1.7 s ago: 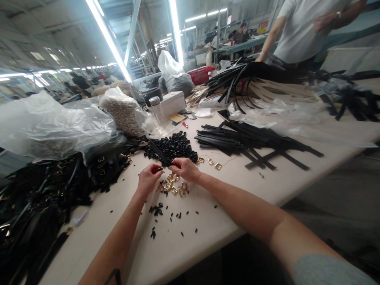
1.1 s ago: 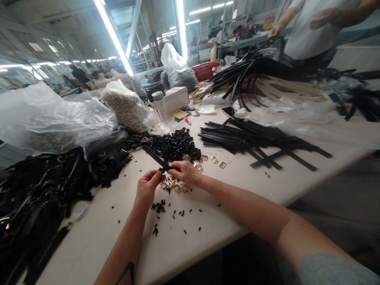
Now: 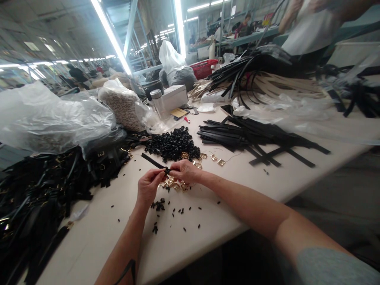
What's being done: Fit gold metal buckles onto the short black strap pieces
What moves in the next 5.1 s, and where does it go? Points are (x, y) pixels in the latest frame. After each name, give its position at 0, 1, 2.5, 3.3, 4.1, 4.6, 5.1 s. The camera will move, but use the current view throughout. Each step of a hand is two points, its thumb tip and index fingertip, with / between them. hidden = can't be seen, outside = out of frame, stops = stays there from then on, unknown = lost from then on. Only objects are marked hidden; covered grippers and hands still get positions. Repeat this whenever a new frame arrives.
short black strap with gold buckle: (156, 163) (160, 164) (151, 171) (151, 168) (150, 168) (151, 168) (153, 167)

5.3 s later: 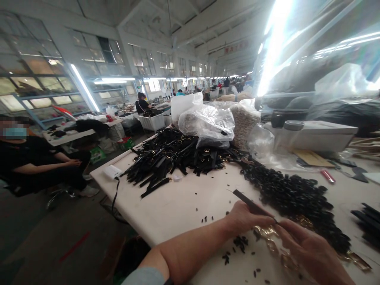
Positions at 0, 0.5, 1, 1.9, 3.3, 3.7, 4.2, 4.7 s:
short black strap with gold buckle: (254, 207) (247, 197) hidden hidden hidden hidden hidden hidden
short black strap piece: hidden hidden hidden hidden (299, 219) (278, 227) (279, 229) (281, 232)
small black keeper loop: (273, 221) (265, 213) hidden hidden hidden hidden hidden hidden
left hand: (276, 222)/(273, 216) (259, 202)/(255, 200) (193, 155)/(197, 156) (265, 215)/(261, 204) (271, 218)/(265, 204) (273, 222)/(263, 219) (264, 216)/(258, 216) (276, 231)/(274, 227)
right hand: (274, 229)/(274, 230) (284, 224)/(280, 221) outside outside (299, 228)/(286, 229) (276, 230)/(278, 226) (273, 228)/(272, 227) (278, 231)/(275, 231)

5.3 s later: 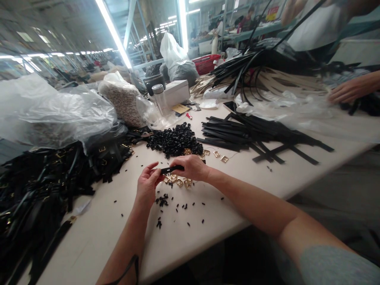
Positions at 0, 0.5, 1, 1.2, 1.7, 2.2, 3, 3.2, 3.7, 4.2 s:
short black strap piece: (173, 169) (173, 170) (185, 163) (197, 151) (211, 137) (207, 141) (199, 149) (196, 153) (194, 155) (185, 163)
handful of black keeper loops: hidden hidden hidden hidden (175, 148) (174, 150) (150, 173) (144, 171) (140, 173) (140, 173)
small black keeper loop: hidden hidden hidden hidden hidden hidden hidden hidden (171, 158) (163, 168)
left hand: (161, 169)/(158, 163) (165, 170)/(160, 162) (159, 170)/(157, 168) (161, 173)/(159, 173) (180, 151)/(181, 146) (180, 148)/(181, 146) (154, 171)/(154, 168) (157, 168)/(157, 166) (172, 162)/(174, 160) (166, 167)/(162, 166)
right hand: (173, 172)/(171, 168) (170, 174)/(169, 170) (176, 162)/(178, 164) (185, 149)/(187, 151) (202, 133)/(202, 136) (197, 137)/(198, 139) (186, 149)/(187, 150) (183, 152)/(185, 153) (181, 155)/(184, 155) (173, 165)/(176, 166)

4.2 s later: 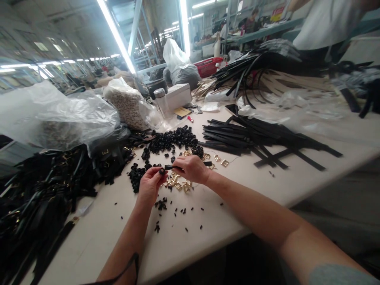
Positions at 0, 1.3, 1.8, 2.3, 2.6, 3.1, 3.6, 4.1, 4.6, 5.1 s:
short black strap piece: (184, 166) (183, 172) (186, 167) (186, 167) (188, 163) (189, 163) (189, 162) (188, 164) (179, 173) (179, 173)
gold metal buckle: hidden hidden hidden hidden hidden (174, 178) (165, 174) (160, 170) (162, 172) (166, 169)
left hand: (165, 171)/(162, 170) (165, 173)/(164, 174) (166, 186)/(169, 182) (167, 185)/(167, 182) (164, 180)/(162, 178) (176, 178)/(175, 178) (167, 171)/(166, 171) (163, 170)/(158, 165) (161, 169)/(157, 169) (163, 168)/(161, 163)
right hand: (172, 168)/(175, 169) (174, 172)/(177, 173) (177, 168)/(179, 169) (176, 168)/(179, 169) (178, 164)/(180, 165) (178, 164)/(181, 164) (180, 162)/(179, 163) (177, 165)/(179, 166) (174, 176)/(176, 178) (173, 173)/(175, 177)

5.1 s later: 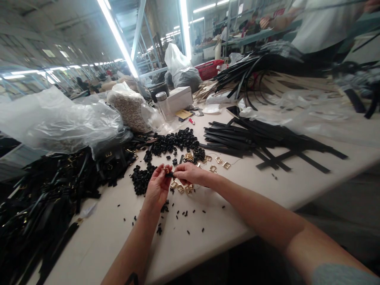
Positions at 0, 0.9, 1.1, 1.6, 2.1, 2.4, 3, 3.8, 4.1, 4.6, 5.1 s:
short black strap piece: (180, 176) (181, 178) (180, 177) (179, 178) (182, 174) (178, 173) (172, 173) (171, 173) (170, 173) (176, 175) (177, 177)
gold metal buckle: (167, 171) (166, 172) (165, 173) (165, 174) (171, 170) (169, 171) (169, 172) (171, 173) (171, 172) (174, 171) (175, 175)
left hand: (165, 170)/(163, 166) (165, 169)/(162, 169) (164, 169)/(161, 170) (162, 168)/(161, 169) (170, 171)/(169, 170) (162, 168)/(161, 169) (168, 171)/(160, 163) (169, 173)/(165, 172) (170, 173)/(166, 172) (173, 176)/(173, 169) (177, 181)/(176, 179)

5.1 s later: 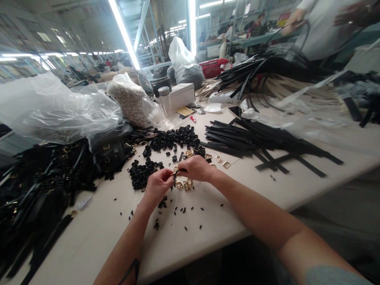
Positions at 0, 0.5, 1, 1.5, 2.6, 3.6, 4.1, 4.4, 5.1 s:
short black strap piece: (177, 173) (171, 159) (166, 149) (173, 139) (171, 145) (161, 157) stops
gold metal buckle: (175, 172) (170, 167) (171, 165) (182, 154) (179, 157) (174, 168) stops
small black keeper loop: hidden hidden hidden (152, 163) (168, 157) (171, 167) stops
left hand: (177, 178)/(176, 175) (168, 168)/(166, 167) (176, 170)/(175, 170) (152, 163)/(150, 161) (169, 157)/(168, 158) (168, 168)/(166, 165) (173, 171)/(170, 166) (169, 167)/(169, 166) (174, 171)/(171, 168)
right hand: (177, 173)/(182, 172) (170, 171)/(171, 168) (170, 166)/(170, 168) (180, 154)/(181, 156) (178, 158)/(179, 161) (173, 171)/(173, 173) (176, 172)/(176, 176) (176, 171)/(177, 173) (175, 172)/(172, 172)

